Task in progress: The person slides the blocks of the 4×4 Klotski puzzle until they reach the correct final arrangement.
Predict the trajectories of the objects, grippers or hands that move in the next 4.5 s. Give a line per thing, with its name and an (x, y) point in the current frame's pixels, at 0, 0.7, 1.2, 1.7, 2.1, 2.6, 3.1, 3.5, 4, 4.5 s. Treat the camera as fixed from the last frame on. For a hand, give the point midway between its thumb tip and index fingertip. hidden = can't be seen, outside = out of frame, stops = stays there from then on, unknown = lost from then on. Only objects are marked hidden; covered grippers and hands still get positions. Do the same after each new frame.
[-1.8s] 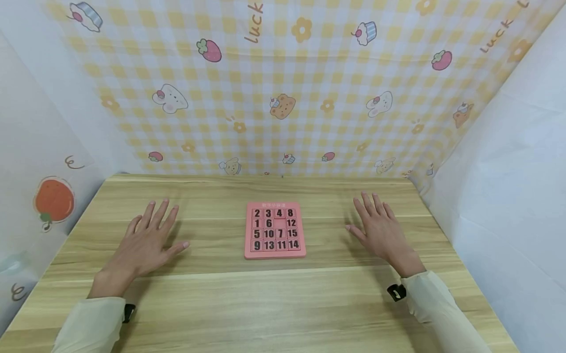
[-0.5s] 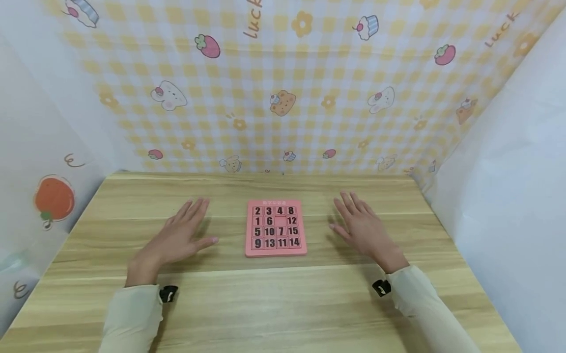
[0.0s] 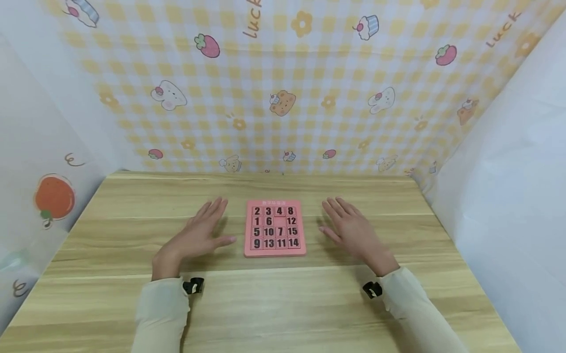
right hand: (320, 216) (299, 228) (284, 237) (277, 243) (276, 244) (276, 243) (275, 244) (274, 245) (274, 243) (274, 238)

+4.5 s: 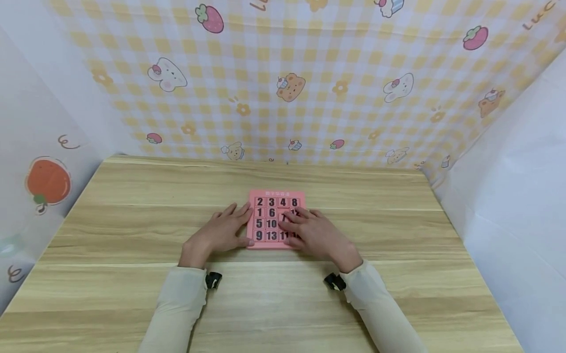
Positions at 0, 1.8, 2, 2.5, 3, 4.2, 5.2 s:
right hand: (278, 233) (281, 244) (282, 250) (281, 255) (281, 254) (281, 249) (280, 244)

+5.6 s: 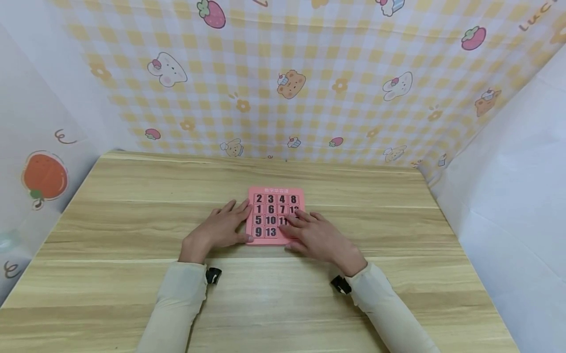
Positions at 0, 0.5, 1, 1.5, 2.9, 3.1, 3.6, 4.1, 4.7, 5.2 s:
pink number 14 tile: hidden hidden hidden (295, 232) (293, 232) (291, 232) (288, 232) (285, 232) stops
right hand: (279, 238) (280, 237) (280, 237) (287, 244) (290, 248) (289, 248) (287, 249) (282, 249) stops

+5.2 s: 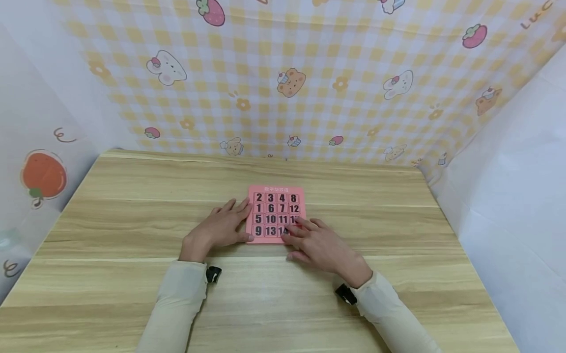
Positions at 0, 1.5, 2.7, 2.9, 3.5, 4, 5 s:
right hand: (280, 248) (288, 234) (288, 238) (288, 239) (288, 240) (288, 242) (289, 245)

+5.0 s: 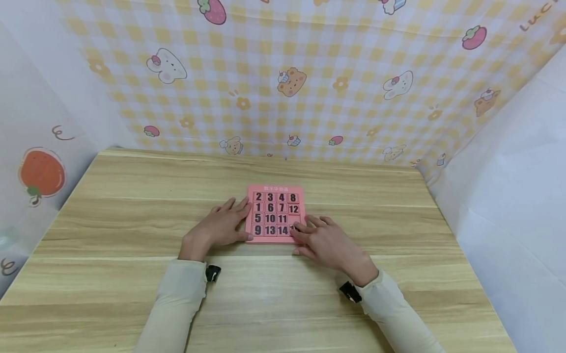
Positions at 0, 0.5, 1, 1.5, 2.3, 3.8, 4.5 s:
right hand: (288, 244) (288, 244) (288, 230) (286, 224) unknown

